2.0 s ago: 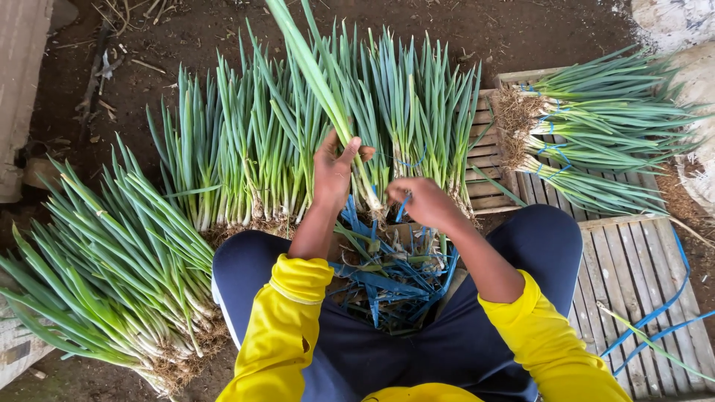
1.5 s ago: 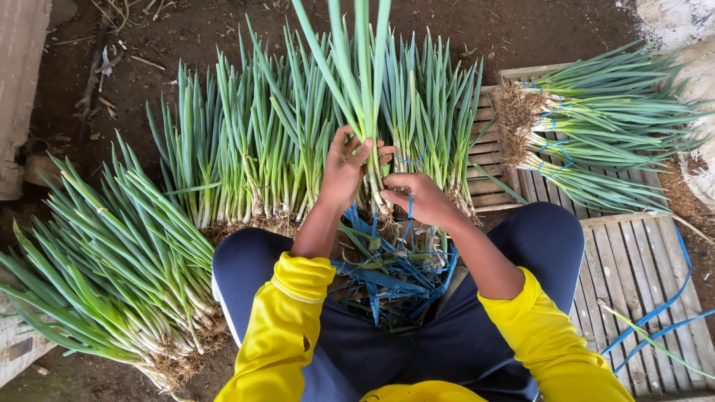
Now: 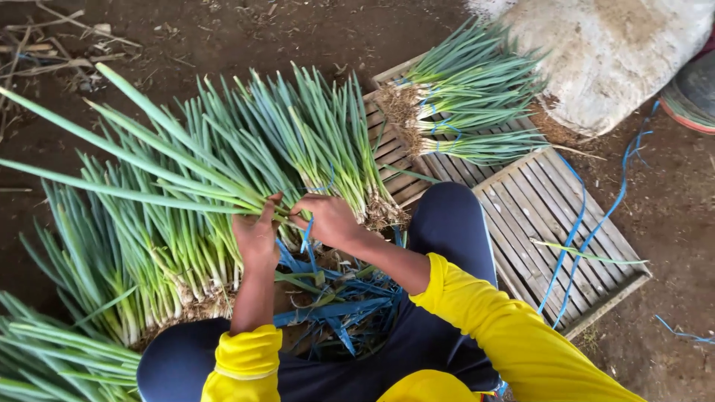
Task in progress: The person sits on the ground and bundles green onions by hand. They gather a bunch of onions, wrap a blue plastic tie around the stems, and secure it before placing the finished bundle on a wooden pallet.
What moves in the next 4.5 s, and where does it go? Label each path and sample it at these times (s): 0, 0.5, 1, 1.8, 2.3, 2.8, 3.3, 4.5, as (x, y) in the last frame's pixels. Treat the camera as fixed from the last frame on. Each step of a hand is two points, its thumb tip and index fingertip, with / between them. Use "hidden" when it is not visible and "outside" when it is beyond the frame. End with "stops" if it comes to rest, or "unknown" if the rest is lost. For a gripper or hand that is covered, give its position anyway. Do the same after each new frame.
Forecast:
bunch of green onions: (207, 188) (223, 171) (224, 160) (225, 171) (209, 181) (202, 175) (208, 168) (212, 170)
blue plastic tie: (307, 232) (309, 233) (318, 234) (312, 228) (319, 229) (327, 234) (325, 243) (317, 234)
left hand: (272, 201)/(254, 189) (279, 202)/(269, 194) (265, 203)/(256, 193) (277, 202)/(268, 190) (256, 198)/(240, 186) (221, 196)/(229, 194) (223, 193)/(233, 195) (245, 194)/(233, 174)
right hand: (294, 215)/(292, 214) (296, 220)/(297, 217) (294, 220)/(292, 215) (291, 219)/(292, 213) (288, 214)/(287, 210) (295, 247)/(290, 247) (292, 254)/(293, 252) (298, 227)/(296, 222)

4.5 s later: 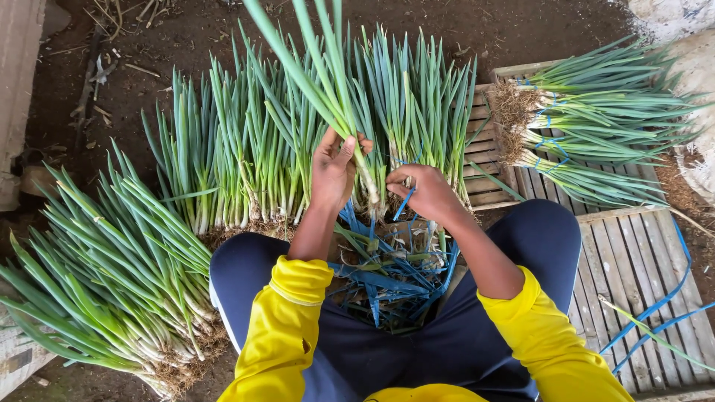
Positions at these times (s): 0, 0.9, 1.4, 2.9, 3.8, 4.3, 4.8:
bunch of green onions: (333, 106) (333, 97) (326, 107) (299, 99) (389, 123) (376, 115) (342, 108)
blue plastic tie: (404, 202) (402, 202) (399, 200) (403, 244) (374, 252) (373, 259) (372, 277)
left hand: (353, 139)/(349, 117) (362, 142)/(362, 125) (365, 144)/(361, 123) (312, 129)/(296, 106) (376, 152)/(374, 138) (367, 147)/(359, 133) (341, 139)/(335, 126)
right hand: (390, 188)/(388, 183) (382, 176)/(381, 168) (388, 171)/(389, 170) (377, 244)/(375, 245) (357, 236)/(375, 246) (355, 249)/(374, 255) (355, 273)/(378, 269)

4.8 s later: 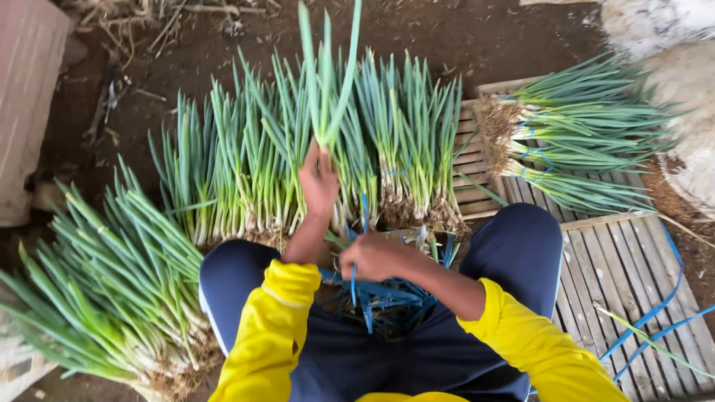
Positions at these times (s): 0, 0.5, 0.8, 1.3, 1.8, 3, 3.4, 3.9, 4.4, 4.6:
bunch of green onions: (325, 123) (282, 125) (270, 131) (223, 140) (235, 140) (289, 128) (302, 132) (300, 126) (309, 129) (304, 132)
blue plastic tie: (354, 281) (360, 250) (356, 242) (376, 256) hidden hidden (404, 200) (444, 170) (328, 210) (331, 215)
left hand: (324, 152)/(319, 140) (277, 138)/(290, 127) (267, 142)/(281, 118) (232, 138)/(249, 140) (257, 147)/(256, 150) (301, 145)/(308, 137) (315, 152)/(316, 152) (315, 153)/(321, 153) (312, 155)/(321, 157) (319, 157)/(310, 161)
right hand: (338, 277)/(360, 274) (363, 249)/(353, 235) (361, 237)/(350, 230) (377, 254)/(376, 256) (393, 259)/(402, 271) (389, 213)/(412, 208) (399, 191)/(420, 188) (449, 168)/(461, 162) (326, 211)/(334, 188) (319, 216)/(330, 189)

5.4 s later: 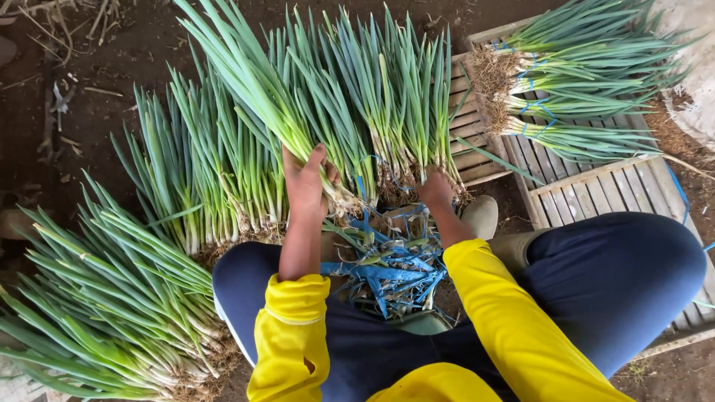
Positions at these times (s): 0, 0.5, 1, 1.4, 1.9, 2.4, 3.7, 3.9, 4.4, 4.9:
bunch of green onions: (281, 112) (284, 112) (290, 109) (299, 111) (300, 111) (302, 112) (303, 113) (301, 112) (307, 106) (305, 103)
blue plastic tie: (411, 212) (413, 208) (414, 208) hidden hidden hidden (411, 196) hidden hidden hidden
left hand: (320, 145)/(284, 143) (324, 145)/(285, 138) (327, 147)/(305, 130) (332, 148)/(306, 132) (334, 147)/(300, 140) (334, 147)/(299, 143) (334, 152)/(316, 137) (334, 152)/(318, 136) (336, 148)/(306, 140) (335, 147)/(311, 136)
right hand: (417, 184)/(431, 169) (422, 182)/(427, 173) (419, 184)/(427, 173) (429, 190)/(430, 179) (425, 192)/(426, 183) (426, 188)/(430, 172) (413, 172)/(424, 169) (404, 178)/(412, 178) (435, 176)/(452, 171) (436, 168)/(441, 167)

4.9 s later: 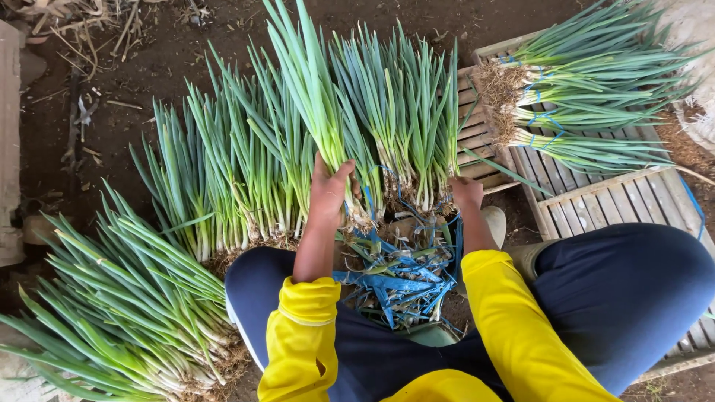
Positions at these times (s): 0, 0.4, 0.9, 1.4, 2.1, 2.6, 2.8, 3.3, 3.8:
bunch of green onions: (320, 117) (322, 126) (318, 124) (327, 123) (450, 151) (468, 146) (470, 149) (406, 128) (368, 134)
blue plastic tie: hidden (422, 197) hidden hidden hidden (415, 228) (413, 227) (418, 229) (411, 224)
left hand: (348, 160)/(324, 149) (349, 160)/(341, 148) (343, 160)/(318, 152) (370, 156)/(319, 149) (404, 233)/(399, 181) (407, 228)/(381, 193) (397, 222)/(380, 204) (397, 218)/(389, 228) (382, 198)/(381, 207)
right hand: (446, 180)/(452, 179) (434, 169)/(436, 175) (362, 213)/(376, 193) (365, 221)/(373, 202) (388, 187)/(404, 181) (412, 192)/(429, 191) (415, 189)/(430, 187) (414, 181)/(410, 199) (425, 202)/(420, 209)

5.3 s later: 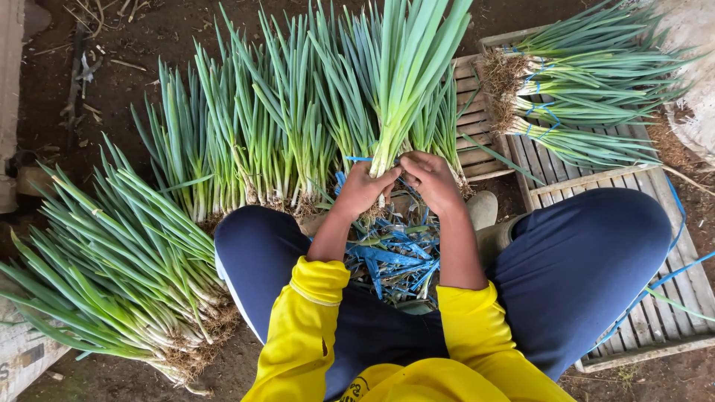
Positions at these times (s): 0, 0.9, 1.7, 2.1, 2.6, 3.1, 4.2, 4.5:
bunch of green onions: (400, 106) (422, 104) (403, 108) (379, 108) (362, 119) (367, 124) stops
blue plastic tie: (361, 160) (378, 146) (356, 156) (350, 157) (375, 172) (377, 164) (380, 172) (381, 180)
left hand: (395, 174)/(393, 190) (407, 185)/(391, 144) (400, 169)/(401, 178) (394, 160)/(377, 172) (363, 165)/(361, 181) (357, 173)/(374, 192) (367, 184)/(363, 183) (366, 185)/(364, 182)
right hand: (403, 163)/(396, 159) (395, 162)/(390, 156) (393, 169)/(395, 166) (396, 169)/(398, 164) (375, 178)/(376, 174) (375, 182)/(387, 170) (378, 185)/(379, 181) (379, 187)/(376, 183)

